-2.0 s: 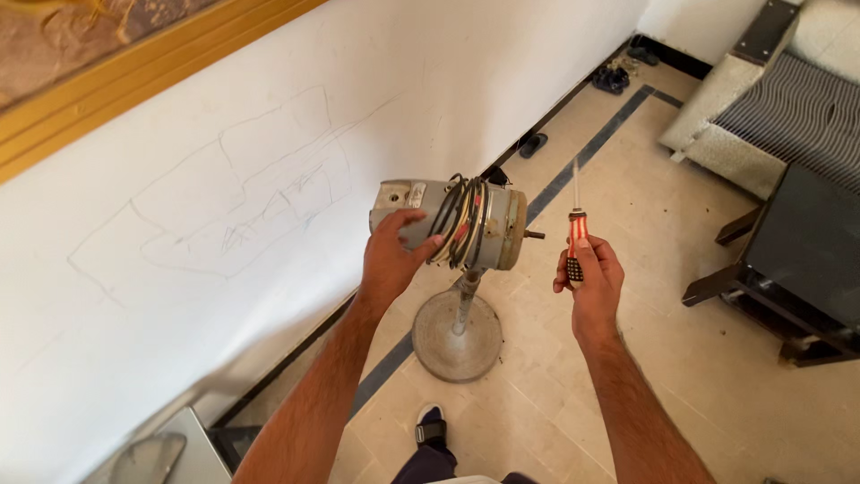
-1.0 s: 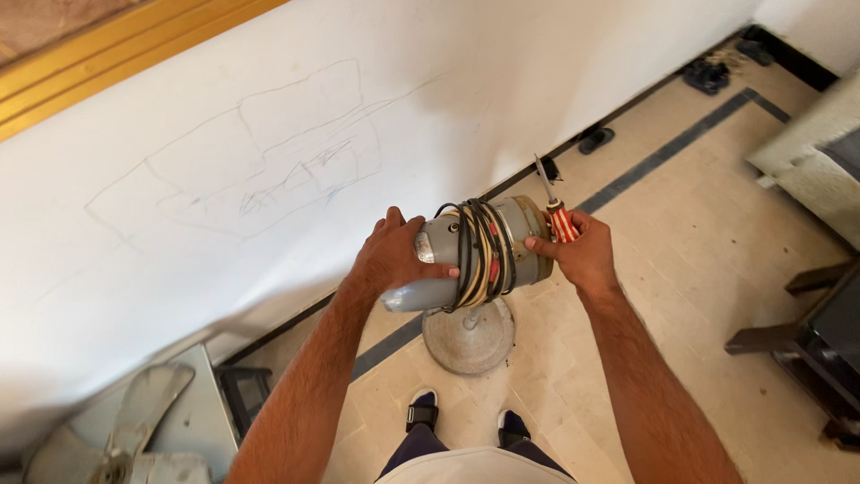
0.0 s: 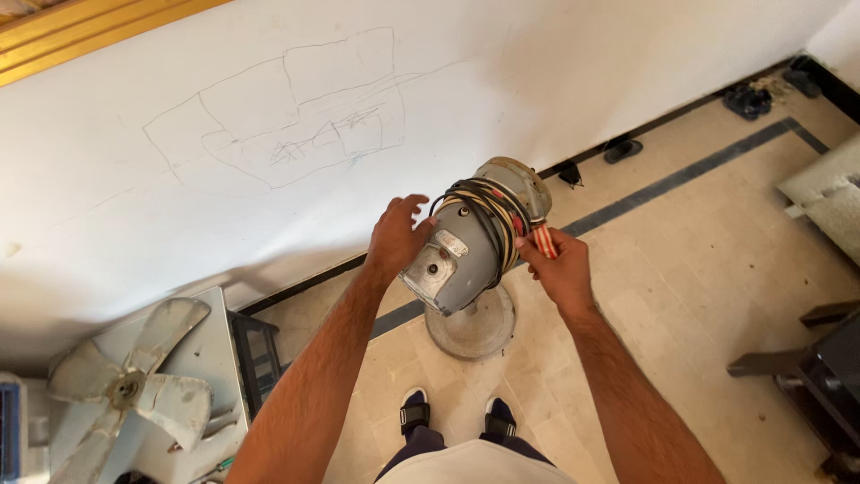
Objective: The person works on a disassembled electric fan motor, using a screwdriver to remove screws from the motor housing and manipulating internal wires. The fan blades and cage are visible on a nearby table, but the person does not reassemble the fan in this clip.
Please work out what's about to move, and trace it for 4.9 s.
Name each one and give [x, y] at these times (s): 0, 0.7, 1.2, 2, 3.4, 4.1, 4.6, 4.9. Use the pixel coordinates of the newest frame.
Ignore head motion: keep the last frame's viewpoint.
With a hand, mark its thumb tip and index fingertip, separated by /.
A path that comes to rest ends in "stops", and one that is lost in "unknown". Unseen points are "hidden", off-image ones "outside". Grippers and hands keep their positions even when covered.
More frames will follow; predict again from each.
red-handled screwdriver: [540, 234] [516, 241] [516, 241] [535, 251] [534, 225] [506, 205] [500, 248] [487, 246]
grey fan motor on pedestal: [476, 235] [474, 237] [466, 241] [479, 220] [455, 243] [457, 243] stops
black and cream power cord: [489, 215] [480, 207] [474, 218] [492, 204] [464, 210] [465, 209] stops
left hand: [434, 221]/[425, 202] [437, 219]/[440, 215] [443, 227]/[442, 219] [470, 269]/[464, 269] [419, 162]/[434, 172] [393, 213]/[379, 196] [447, 235]/[433, 246] [446, 239]/[426, 253]
right hand: [518, 240]/[523, 245] [493, 253]/[507, 241] [493, 257]/[503, 248] [502, 264]/[521, 267] [494, 236]/[511, 232] [475, 221]/[486, 221] [470, 269]/[485, 269] [455, 270]/[475, 273]

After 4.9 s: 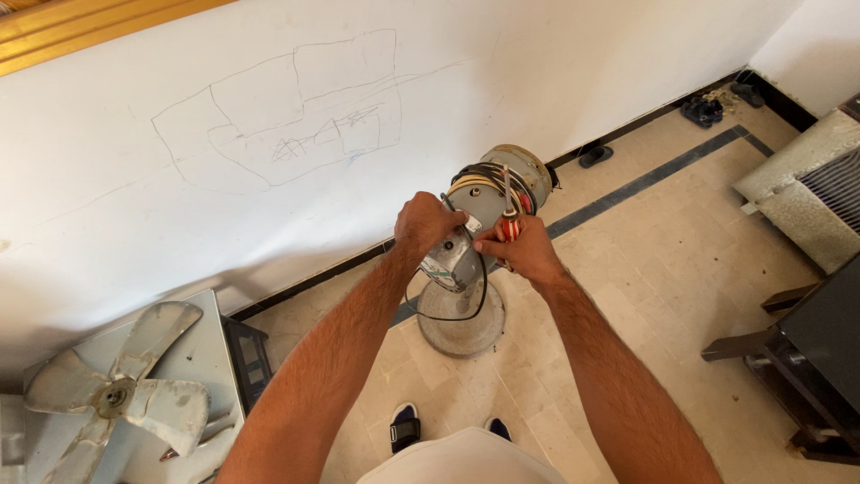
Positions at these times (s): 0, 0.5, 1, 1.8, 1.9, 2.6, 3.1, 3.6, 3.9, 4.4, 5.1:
red-handled screwdriver: [509, 222] [538, 215] [567, 218] [556, 239] [563, 236] [500, 242] [527, 238] [528, 245] [545, 240] [588, 204] [593, 163]
grey fan motor on pedestal: [482, 216] [483, 223] [484, 225] [486, 221] [486, 221] [486, 221] [482, 220] [482, 222] [492, 221] [529, 222] [542, 202]
black and cream power cord: [490, 187] [493, 189] [500, 192] [505, 187] [504, 187] [495, 190] [497, 189] [495, 189] [498, 187] [511, 189] [514, 182]
left hand: [466, 220]/[447, 234] [408, 223]/[394, 231] [402, 245]/[390, 248] [466, 210]/[456, 213] [463, 210]/[453, 211] [441, 199]/[432, 213] [410, 259]/[408, 233] [439, 219]/[435, 210] [456, 232]/[444, 216] [521, 251]/[465, 255] [554, 236]/[496, 247]
right hand: [479, 247]/[499, 248] [501, 232]/[525, 237] [524, 231]/[547, 235] [524, 251]/[543, 257] [527, 247]/[546, 253] [469, 265]/[478, 258] [494, 252]/[508, 254] [488, 254]/[512, 237] [503, 247]/[525, 224] [557, 229]/[586, 227] [571, 194]/[602, 180]

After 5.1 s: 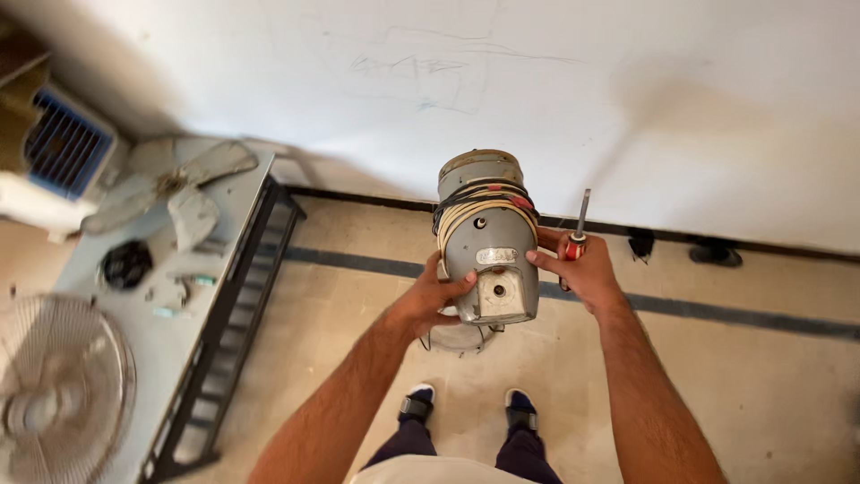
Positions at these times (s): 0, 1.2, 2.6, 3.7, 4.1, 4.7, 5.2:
red-handled screwdriver: [576, 242] [528, 214] [551, 286] [549, 211] [537, 226] [528, 292] [538, 291]
grey fan motor on pedestal: [488, 238] [488, 255] stops
black and cream power cord: [485, 203] [479, 220] [479, 206] [477, 217] [481, 223] [472, 229] [481, 216]
left hand: [474, 276]/[440, 252] [451, 227]/[450, 205] [404, 279]/[387, 261] [428, 250]/[419, 242] [461, 254]/[455, 222] [406, 269]/[404, 258] [374, 294]/[388, 284]
right hand: [532, 255]/[571, 265] [498, 242]/[501, 229] [527, 311]/[517, 299] [525, 223]/[528, 218] [508, 245]/[511, 237] [502, 323]/[506, 309] [507, 312]/[509, 304]

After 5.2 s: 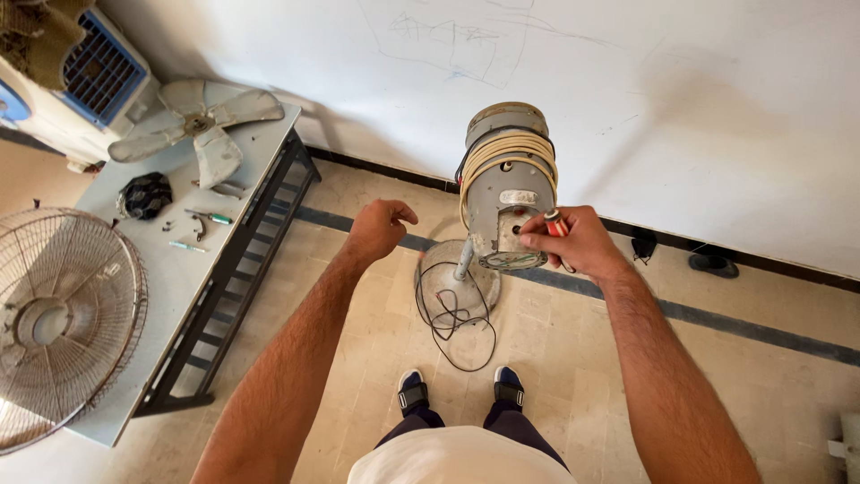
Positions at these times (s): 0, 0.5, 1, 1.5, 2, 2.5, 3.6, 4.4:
red-handled screwdriver: [555, 223] [600, 180] [580, 143] [571, 146] [557, 142] [568, 200] [584, 199] [570, 151]
black and cream power cord: [508, 149] [509, 161] [518, 158] [516, 163] [519, 164] [501, 178] [507, 154] [507, 163]
left hand: [397, 228]/[411, 221] [441, 207]/[447, 202] [489, 194]/[494, 190] [493, 198]/[493, 188] [512, 169]/[515, 144] [441, 194]/[436, 189] [455, 213]/[451, 203] [462, 181]/[457, 170]
right hand: [524, 241]/[527, 236] [568, 184]/[571, 178] [558, 151]/[558, 139] [549, 155]/[551, 155] [530, 161]/[533, 159] [544, 230]/[547, 219] [555, 212]/[556, 208] [551, 159]/[550, 145]

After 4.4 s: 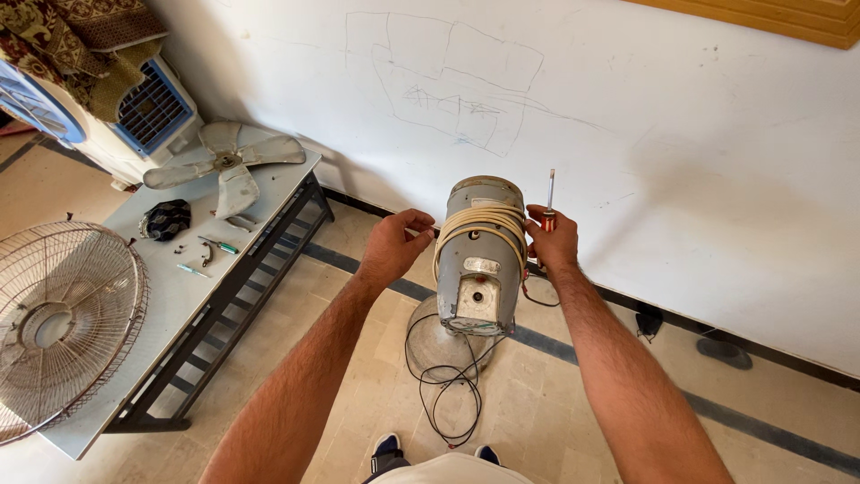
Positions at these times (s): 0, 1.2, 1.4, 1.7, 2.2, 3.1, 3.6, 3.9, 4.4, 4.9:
red-handled screwdriver: [548, 218] [518, 230] [511, 247] [509, 278] [542, 305] [552, 260] [540, 220] [538, 221] [515, 227] [509, 276]
black and cream power cord: [481, 222] [466, 232] [461, 243] [463, 249] [471, 255] [473, 222] [471, 224] [471, 223] [464, 224] [463, 242]
left hand: [430, 234]/[429, 223] [444, 253]/[443, 232] [443, 271]/[436, 266] [435, 316]/[429, 309] [441, 312]/[432, 314] [433, 263]/[428, 268] [429, 251]/[424, 257] [436, 247]/[431, 252] [439, 252]/[435, 227] [421, 298]/[420, 291]
right hand: [528, 223]/[530, 210] [483, 244]/[488, 235] [475, 263]/[479, 253] [476, 298]/[482, 286] [520, 323]/[518, 313] [525, 264]/[528, 261] [516, 227]/[517, 220] [513, 226]/[516, 228] [485, 235]/[489, 234] [476, 292]/[487, 286]

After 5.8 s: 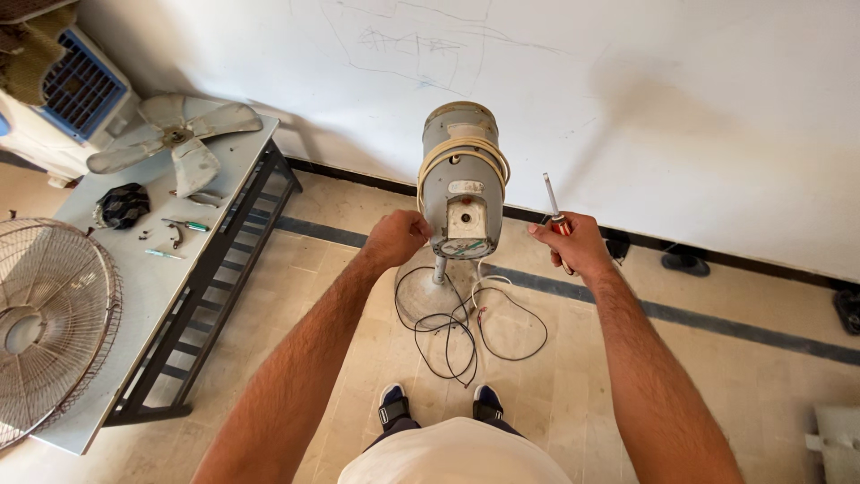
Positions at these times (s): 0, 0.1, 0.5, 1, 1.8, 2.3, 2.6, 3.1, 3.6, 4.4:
red-handled screwdriver: [559, 223] [560, 216] [543, 175] [529, 148] [517, 151] [527, 211] [525, 236] [533, 258] [548, 223] [528, 175]
black and cream power cord: [464, 151] [464, 151] [467, 156] [468, 160] [465, 162] [471, 228] [474, 259] [480, 283] [480, 315] [473, 305]
left hand: [423, 238]/[425, 235] [423, 232]/[425, 229] [425, 212]/[424, 206] [416, 191]/[412, 189] [441, 181]/[441, 178] [431, 241]/[431, 238] [435, 272]/[435, 268] [431, 280]/[448, 261] [421, 233]/[433, 219] [409, 202]/[416, 187]
right hand: [529, 230]/[548, 241] [530, 223]/[545, 231] [518, 187]/[522, 178] [507, 157]/[509, 143] [489, 167]/[491, 162] [503, 236]/[509, 226] [507, 260]/[510, 250] [525, 276]/[522, 274] [526, 236]/[527, 230] [512, 191]/[512, 170]

